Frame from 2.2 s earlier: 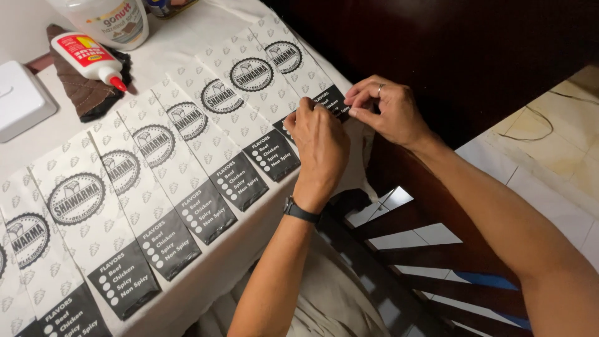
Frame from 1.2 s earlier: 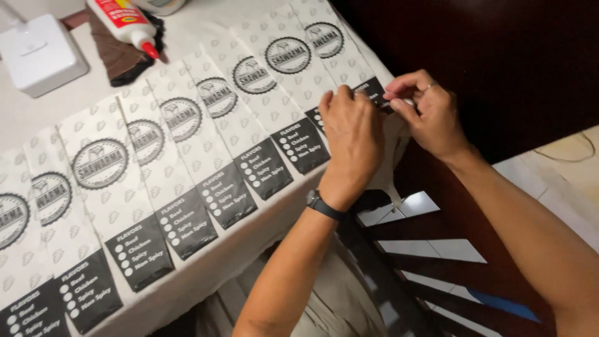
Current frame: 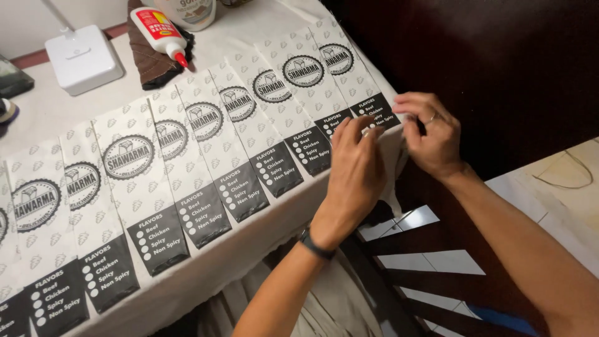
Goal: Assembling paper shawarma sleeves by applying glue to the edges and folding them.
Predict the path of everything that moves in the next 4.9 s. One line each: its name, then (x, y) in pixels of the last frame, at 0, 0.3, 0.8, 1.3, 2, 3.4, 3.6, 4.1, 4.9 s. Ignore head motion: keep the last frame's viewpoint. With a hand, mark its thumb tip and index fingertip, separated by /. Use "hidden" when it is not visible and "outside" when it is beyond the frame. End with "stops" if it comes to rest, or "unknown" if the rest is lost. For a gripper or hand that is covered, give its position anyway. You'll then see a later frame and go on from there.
left hand: (369, 146)/(377, 132) (341, 159)/(339, 137) (348, 156)/(343, 149) (345, 150)/(341, 154) (338, 154)/(338, 150) (324, 167)/(329, 149) (322, 165)/(326, 149) (325, 167)/(328, 150) (314, 168)/(315, 164)
right hand: (400, 115)/(389, 110) (362, 147)/(354, 133) (364, 144)/(362, 140) (361, 139)/(365, 140) (355, 129)/(359, 123) (336, 156)/(326, 151) (339, 156)/(329, 151) (335, 161)/(330, 153) (330, 156)/(333, 156)

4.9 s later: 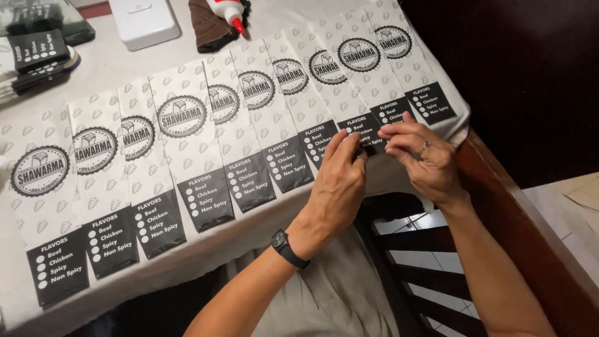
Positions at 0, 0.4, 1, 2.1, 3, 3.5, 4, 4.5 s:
left hand: (360, 157)/(361, 152) (357, 155)/(355, 153) (365, 153)/(360, 147) (329, 169)/(322, 167) (318, 169)/(316, 162) (346, 175)/(349, 159) (342, 180)/(347, 157) (308, 187)/(315, 166)
right hand: (381, 146)/(384, 147) (378, 144)/(391, 144) (374, 134)/(384, 135) (339, 168)/(339, 161) (334, 147)/(337, 145) (338, 150)/(335, 142) (344, 149)/(341, 145) (338, 158)/(332, 149)

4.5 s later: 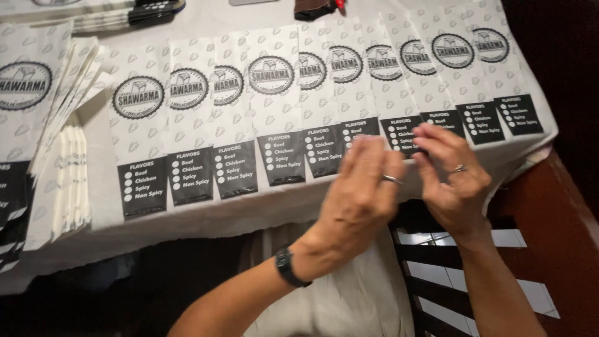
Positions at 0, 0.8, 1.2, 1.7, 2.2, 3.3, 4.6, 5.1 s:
left hand: (385, 170)/(399, 151) (366, 172)/(372, 160) (360, 175)/(368, 166) (377, 192)/(382, 166) (364, 183)/(381, 169) (376, 190)/(382, 160) (363, 160)/(363, 165) (358, 163)/(351, 160)
right hand: (418, 149)/(416, 139) (385, 172)/(380, 166) (384, 170)/(381, 168) (384, 184)/(383, 171) (388, 187)/(385, 171) (388, 181)/(386, 172) (383, 161)/(386, 162) (371, 148)/(381, 144)

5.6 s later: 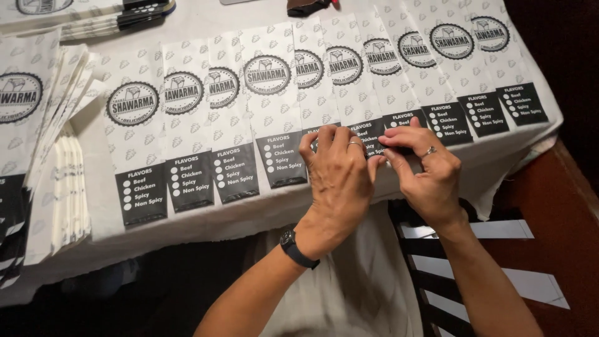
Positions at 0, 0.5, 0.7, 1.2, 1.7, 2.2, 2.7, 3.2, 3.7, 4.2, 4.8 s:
printed shawarma paper sleeve: (312, 89) (312, 89) (318, 93) (319, 96) (321, 98) (318, 97) (294, 105) stops
left hand: (374, 160)/(361, 160) (329, 175)/(336, 155) (329, 180)/(330, 159) (333, 179)/(328, 183) (329, 180)/(326, 173) (334, 172)/(335, 162) (301, 196)/(312, 169) (302, 187)/(326, 179) (320, 203)/(333, 180) stops
right hand: (384, 145)/(384, 142) (371, 164)/(364, 154) (349, 180)/(345, 167) (353, 171)/(356, 174) (342, 165)/(352, 155) (353, 165)/(347, 160) (325, 195)/(313, 180) (324, 203)/(326, 183) (322, 209)/(323, 189) (327, 205)/(329, 187) (329, 200)/(331, 187)

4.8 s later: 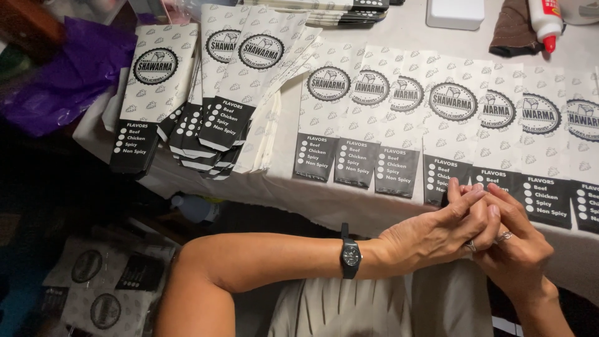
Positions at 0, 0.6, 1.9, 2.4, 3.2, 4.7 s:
left hand: (464, 226)/(495, 210) (464, 209)/(488, 201) (437, 193)/(434, 190) (434, 192)/(434, 180) (388, 191)/(390, 175) (381, 176)/(386, 167)
right hand: (469, 229)/(475, 218) (468, 228)/(470, 210) (465, 193)/(476, 197) (458, 192)/(467, 184) (412, 195)/(413, 183) (412, 186)/(414, 177)

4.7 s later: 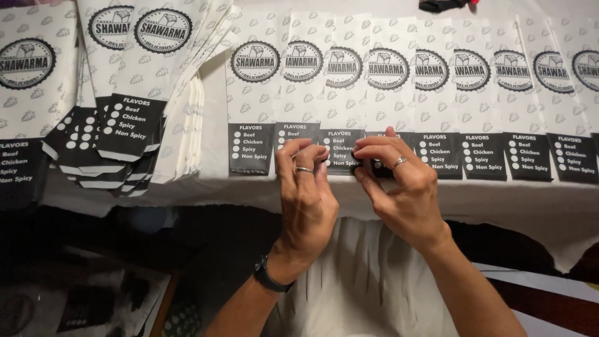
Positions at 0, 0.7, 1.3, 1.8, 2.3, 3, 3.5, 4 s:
left hand: (322, 160)/(324, 150) (288, 175)/(285, 162) (288, 164)/(277, 167) (283, 163)/(274, 157) (237, 174)/(233, 163) (226, 170)/(227, 171) (238, 161)/(224, 160) (220, 160)/(218, 150)
right hand: (355, 166)/(354, 157) (307, 173)/(306, 170) (305, 164)/(313, 168) (309, 167)/(302, 157) (287, 172)/(271, 159) (255, 172)/(258, 176) (252, 167)/(256, 162) (264, 164)/(260, 161)

